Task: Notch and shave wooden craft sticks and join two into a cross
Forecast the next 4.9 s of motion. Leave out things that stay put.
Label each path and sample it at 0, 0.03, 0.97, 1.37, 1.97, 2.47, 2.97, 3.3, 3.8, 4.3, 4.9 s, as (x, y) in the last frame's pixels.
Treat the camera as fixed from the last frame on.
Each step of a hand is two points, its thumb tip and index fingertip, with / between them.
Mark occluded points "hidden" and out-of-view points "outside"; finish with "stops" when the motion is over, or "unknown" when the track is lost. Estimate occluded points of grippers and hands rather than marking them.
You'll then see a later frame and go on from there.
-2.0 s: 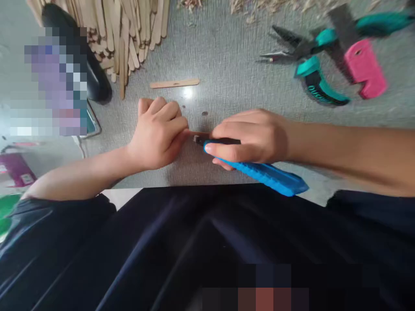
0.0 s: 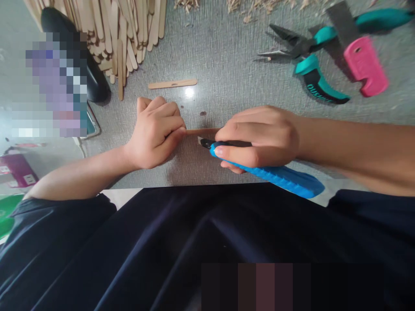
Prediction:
blue utility knife: (261, 170) (259, 170) (276, 135) (254, 161) (256, 161) (258, 165) (260, 165) (259, 166) (263, 165) (319, 152) (287, 55)
wooden craft stick: (197, 132) (197, 132) (192, 105) (195, 133) (195, 132) (196, 132) (197, 134) (197, 134) (196, 134) (196, 114) (191, 56)
left hand: (184, 128)/(173, 138) (183, 127)/(173, 138) (176, 114)/(172, 130) (184, 129)/(174, 139) (185, 131)/(177, 140) (187, 131)/(176, 140) (186, 133)/(174, 141) (186, 132)/(175, 141) (186, 133)/(177, 141) (181, 120)/(186, 126) (194, 89)/(194, 100)
right hand: (216, 155)/(214, 152) (216, 156)/(213, 153) (229, 158)/(214, 145) (207, 153)/(221, 150) (211, 154)/(212, 149) (205, 152)/(218, 156) (207, 151)/(227, 160) (210, 150)/(227, 159) (210, 148)/(227, 159) (259, 154)/(234, 135) (255, 82)/(259, 16)

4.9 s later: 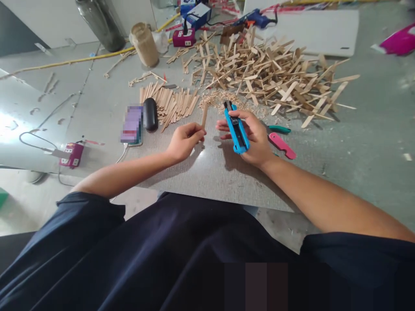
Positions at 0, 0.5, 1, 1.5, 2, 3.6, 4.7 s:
blue utility knife: (236, 128) (230, 137) (236, 139) (231, 172) (232, 173) (237, 175) (243, 171)
wooden craft stick: (204, 122) (203, 145) (204, 146) (203, 154) (204, 155) (204, 156) (203, 147)
left hand: (203, 134)/(202, 139) (204, 161)/(198, 160) (190, 168)/(199, 159) (192, 173)/(203, 159) (193, 175)/(205, 160) (191, 178)/(205, 161) (206, 168)/(201, 147)
right hand: (225, 132)/(227, 117) (222, 132)/(230, 134) (222, 142)/(225, 126) (210, 158)/(220, 166) (210, 156)/(215, 163) (207, 163)/(214, 164) (215, 150)/(224, 156)

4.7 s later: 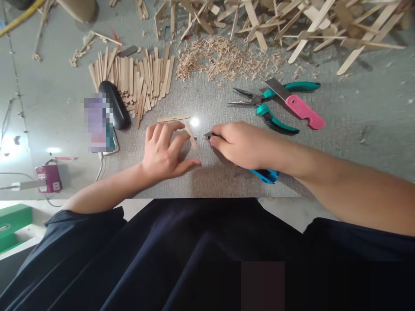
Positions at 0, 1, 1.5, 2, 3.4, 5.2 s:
blue utility knife: (250, 164) (233, 165) (236, 170) hidden (237, 169) (221, 132)
wooden craft stick: (193, 139) (197, 144) stops
left hand: (202, 167)/(190, 138) (189, 182)/(204, 147) (190, 183)/(203, 148) (190, 183)/(203, 148) (189, 185)/(205, 148) (193, 183)/(205, 148)
right hand: (209, 140)/(221, 147) (205, 144)/(211, 153) (205, 146)/(210, 156) unknown

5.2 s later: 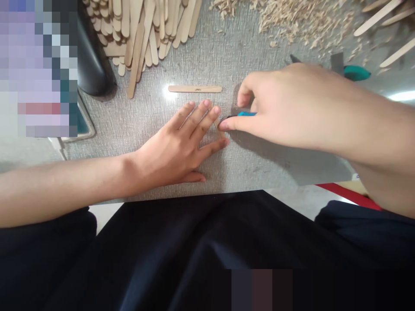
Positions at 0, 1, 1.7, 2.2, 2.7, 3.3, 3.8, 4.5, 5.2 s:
blue utility knife: (250, 115) (248, 118) (247, 120) (249, 118) (294, 140) (258, 112) (307, 95) (291, 139) (289, 133)
wooden craft stick: (219, 127) (219, 129) (220, 130) (220, 129) (222, 130) (217, 127) (208, 129) (248, 79) (246, 92)
left hand: (205, 177)/(228, 136) (202, 180)/(231, 137) (204, 178)/(231, 137) (204, 178)/(231, 138) (208, 176)/(232, 136) (202, 170)/(223, 140) (190, 122)/(192, 125) (248, 91)/(244, 99) (241, 109)/(242, 113)
right hand: (222, 119)/(240, 109) (226, 118)/(232, 113) (227, 116)/(236, 119) (226, 116)/(235, 122) (230, 114)/(229, 129) (233, 90)/(247, 106) (299, 34)/(303, 56) (267, 101)/(267, 107) (257, 108)/(267, 118)

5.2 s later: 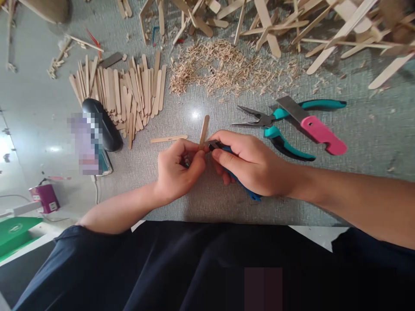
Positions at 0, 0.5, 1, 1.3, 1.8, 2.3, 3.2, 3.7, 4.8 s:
blue utility knife: (235, 174) (236, 175) (242, 180) (241, 181) (248, 181) (246, 178) (236, 177) stops
wooden craft stick: (202, 141) (203, 143) (204, 144) stops
left hand: (201, 152)/(201, 156) (201, 153)/(199, 159) (202, 155)/(201, 160) (203, 155)/(202, 160) (205, 158)/(202, 163) (212, 157)/(202, 165) (214, 157)/(202, 164) (218, 165)/(199, 166) (214, 155)/(198, 161)
right hand: (205, 154)/(215, 161) (206, 153)/(215, 162) (206, 154)/(218, 163) (202, 155)/(218, 164) (200, 158)/(222, 168) (203, 156)/(218, 167) (208, 154)/(216, 168) (205, 155)/(221, 169) (205, 158)/(220, 168)

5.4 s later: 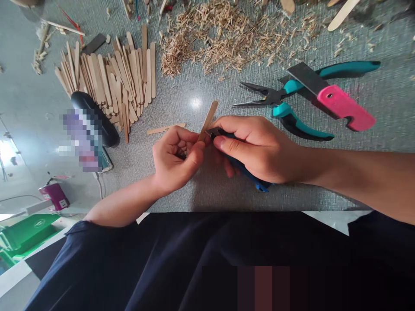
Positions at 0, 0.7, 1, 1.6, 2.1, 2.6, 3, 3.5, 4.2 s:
blue utility knife: (240, 165) (240, 166) (246, 172) (256, 175) (249, 165) (246, 152) (226, 132) (218, 128) (206, 123)
wooden craft stick: (204, 130) (204, 130) (205, 133) (207, 133) (204, 129) (196, 129) (185, 135) (192, 132) (201, 138)
left hand: (212, 137)/(198, 148) (204, 140)/(197, 147) (203, 143)/(201, 148) (209, 139)/(203, 147) (213, 137)/(196, 147) (201, 135)/(187, 145) (189, 141)/(180, 141) (201, 138)/(187, 144) (201, 147)/(198, 151)
right hand: (201, 146)/(215, 153) (206, 145)/(212, 153) (204, 145)/(216, 154) (197, 147)/(225, 159) (198, 146)/(213, 154) (200, 121)/(215, 145) (207, 134)/(218, 135) (201, 139)/(197, 135) (205, 134)/(210, 144)

